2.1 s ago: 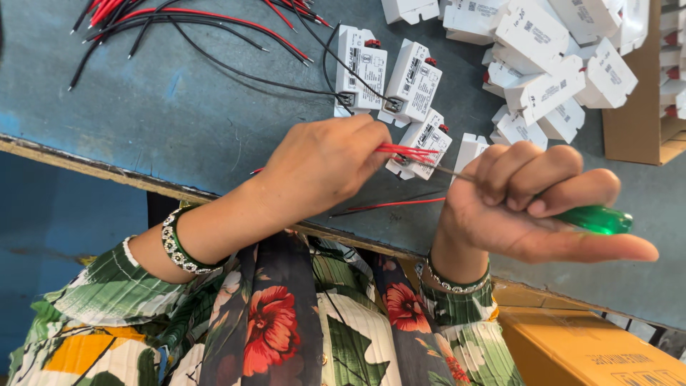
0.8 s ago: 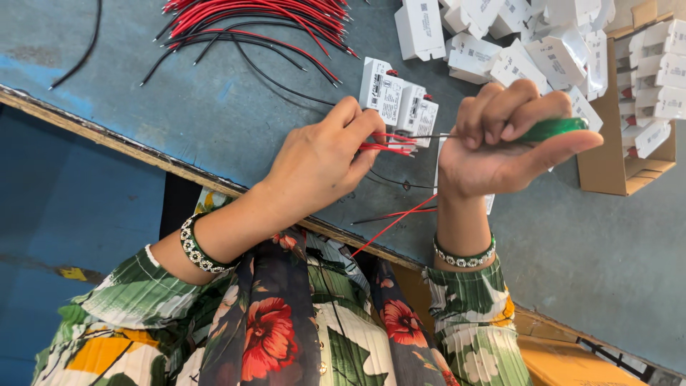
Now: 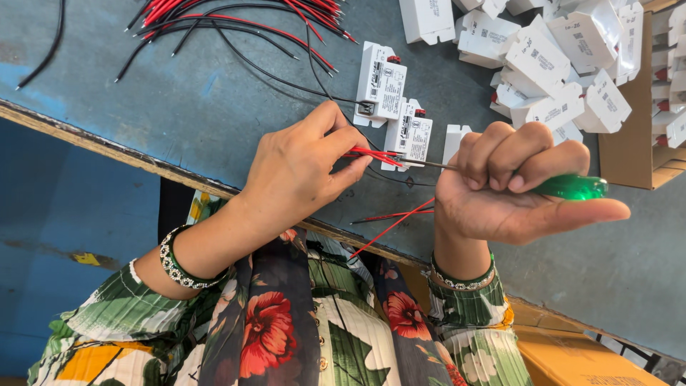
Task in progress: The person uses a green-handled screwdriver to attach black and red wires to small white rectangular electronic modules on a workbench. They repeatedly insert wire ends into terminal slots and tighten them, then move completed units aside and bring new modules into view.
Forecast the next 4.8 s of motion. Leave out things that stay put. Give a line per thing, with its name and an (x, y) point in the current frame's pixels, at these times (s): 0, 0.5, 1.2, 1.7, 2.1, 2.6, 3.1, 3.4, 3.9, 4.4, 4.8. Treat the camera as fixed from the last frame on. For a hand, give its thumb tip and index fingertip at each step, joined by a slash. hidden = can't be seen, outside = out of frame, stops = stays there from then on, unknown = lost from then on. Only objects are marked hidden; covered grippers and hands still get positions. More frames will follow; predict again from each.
green-handled screwdriver: (541, 183) (516, 201) (514, 209) (513, 210) (535, 188) (485, 166) (503, 117) (483, 109) (529, 111) (509, 92) (504, 98)
small bunch of red wires: (367, 154) (370, 155) (383, 157) (383, 162) (375, 152) (309, 109) (327, 106) (349, 105) (350, 104) (345, 108) (344, 108)
white module with wires: (408, 135) (408, 135) (408, 135) (408, 135) (408, 135) (432, 123) (434, 125) stops
left hand: (366, 160)/(357, 150) (368, 163)/(357, 153) (378, 162)/(367, 146) (375, 169)/(371, 146) (374, 164)/(365, 150) (307, 122)/(311, 95) (321, 116)/(316, 101) (351, 117)/(344, 97) (346, 113)/(339, 100) (340, 113)/(346, 96) (341, 117)/(335, 103)
right hand: (635, 216)/(529, 180) (598, 245)/(500, 193) (590, 257)/(490, 201) (586, 260)/(488, 201) (619, 224)/(514, 187) (532, 194)/(477, 155) (577, 122)/(484, 127) (558, 99)/(466, 127) (639, 119)/(513, 121) (601, 104)/(491, 101) (587, 117)/(485, 104)

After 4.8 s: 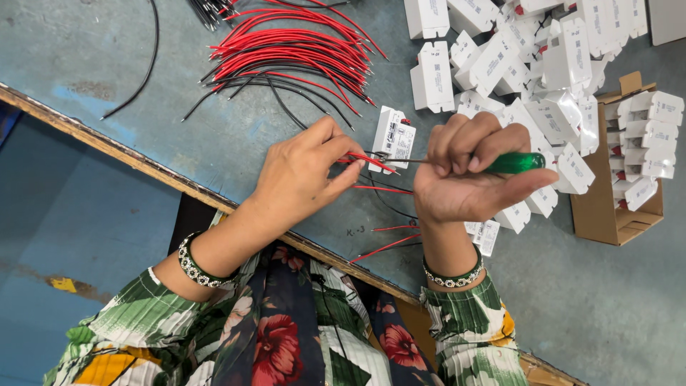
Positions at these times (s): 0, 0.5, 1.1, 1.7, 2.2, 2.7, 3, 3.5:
green-handled screwdriver: (495, 163) (484, 169) (484, 160) (489, 336) (506, 354) (518, 352) (535, 358) (580, 343)
small bunch of red wires: (362, 159) (367, 160) (372, 156) (316, 82) hidden hidden hidden hidden
white module with wires: (393, 139) (393, 139) (393, 139) (393, 139) (393, 139) (395, 144) (408, 147) (399, 156)
left hand: (358, 165)/(355, 153) (362, 165)/(356, 154) (368, 164)/(361, 156) (293, 77)/(305, 71) (365, 134)/(374, 89) (397, 181)/(378, 170) (429, 227)/(398, 182) (403, 240)/(398, 207)
right hand: (559, 183)/(480, 166) (541, 189)/(466, 168) (541, 176)/(463, 162) outside outside outside outside outside

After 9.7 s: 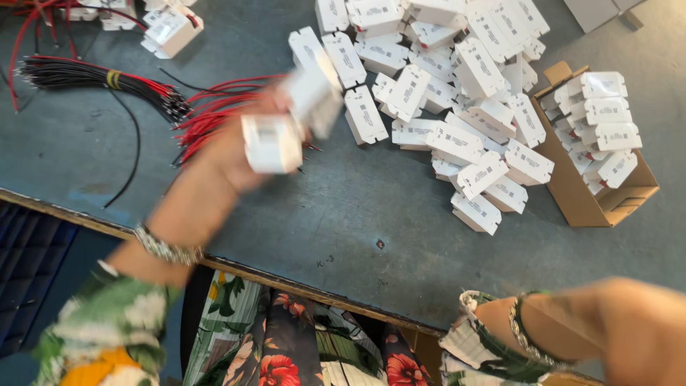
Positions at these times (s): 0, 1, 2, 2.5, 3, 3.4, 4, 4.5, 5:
green-handled screwdriver: hidden (375, 238) (419, 203) (419, 201) (414, 208) (428, 200) (425, 187) (423, 188) (447, 217)
white rectangular module: (322, 110) (345, 240) (389, 228) (387, 227) (394, 228) (420, 238) stops
white rectangular module: (305, 86) (321, 205) (359, 205) (359, 207) (368, 214) (388, 242) stops
white rectangular module: (272, 143) (249, 282) (300, 228) (296, 224) (331, 184) (365, 215) stops
white rectangular module: (366, 115) (366, 115) (366, 115) (366, 115) (366, 115) (366, 115) (347, 109) (314, 163) (327, 212)
left hand: (283, 95)/(302, 83) (294, 242)/(297, 214) (343, 216)/(346, 188) (282, 230)/(314, 207) (326, 211)/(368, 203) (366, 234)/(386, 219) (353, 106)/(358, 93) (290, 152)/(299, 130) (319, 249)/(322, 192)

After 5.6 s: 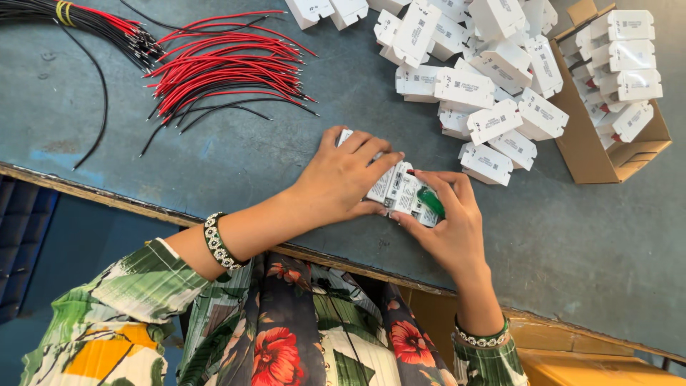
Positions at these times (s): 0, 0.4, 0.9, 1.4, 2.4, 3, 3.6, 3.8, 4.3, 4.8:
green-handled screwdriver: (432, 202) (450, 210) (456, 179) (464, 189) (444, 196) (407, 200) (455, 187) (445, 186) (448, 192) (455, 188)
white rectangular module: (427, 208) (423, 223) (421, 221) (421, 221) (424, 221) (418, 217) (427, 222) stops
white rectangular module: (403, 190) (400, 212) stops
white rectangular module: (379, 183) (377, 199) (368, 193) (368, 193) (371, 196) stops
white rectangular module: (349, 145) (349, 156) (344, 174) (344, 174) (350, 184) (355, 186) (346, 185) stops
white rectangular module: (414, 34) (414, 34) (418, 21) (353, 72) (357, 160) (327, 161) (317, 178) stops
white rectangular module: (309, 10) (309, 10) (309, 10) (309, 10) (309, 10) (309, 10) outside (358, 33) (367, 110) (388, 108)
left hand: (379, 217)/(400, 153) (375, 230)/(400, 169) (402, 46)/(410, 19) (323, 43)/(334, 52) (352, 236)/(391, 162) (363, 237)/(388, 176) outside (327, 4)/(355, 24) (334, 91)/(338, 86) (382, 111)/(366, 72)
right hand: (392, 220)/(419, 171) (416, 223)/(435, 182) (428, 170)/(440, 166) (433, 174)/(446, 171) (408, 224)/(420, 173) (385, 241)/(395, 188) (419, 185)/(434, 160) (413, 184)/(428, 159) (413, 184)/(429, 164) (420, 179)/(433, 160)

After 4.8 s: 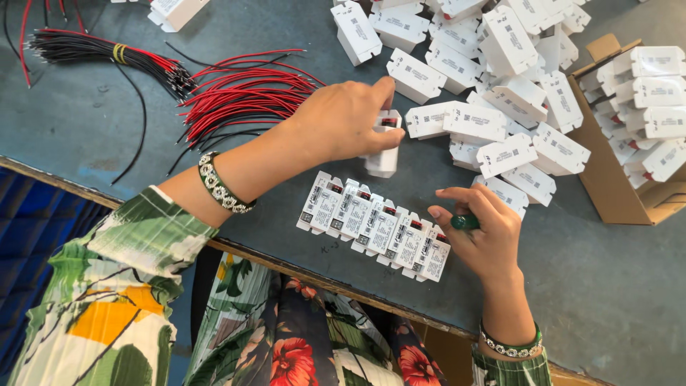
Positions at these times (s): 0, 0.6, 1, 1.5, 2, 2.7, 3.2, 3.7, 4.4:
green-handled screwdriver: (464, 222) (459, 224) (463, 220) (468, 220) (474, 222) (470, 220) (473, 219) (474, 217) (448, 211)
white rectangular module: (384, 143) (350, 152) stops
white rectangular module: (356, 32) (356, 32) (369, 36) (394, 164) (386, 164) stops
white rectangular module: (429, 120) (429, 120) (429, 120) (429, 120) (429, 120) (410, 119) (418, 134) (452, 164) (419, 181)
left hand: (392, 141)/(379, 104) (376, 145)/(343, 104) (374, 57)/(366, 13) (408, 125)/(406, 130) (416, 121)/(420, 89) (380, 120)/(405, 99) (411, 111)/(417, 107) (437, 177)/(446, 130) (347, 167)/(360, 125)
right hand: (429, 210)/(442, 192) (426, 213)/(439, 194) (429, 208)/(443, 191) (434, 205)/(449, 191) (438, 204)/(453, 193) (435, 203)/(450, 192) (440, 202)/(454, 191) (445, 200)/(459, 185) (420, 206)/(437, 170)

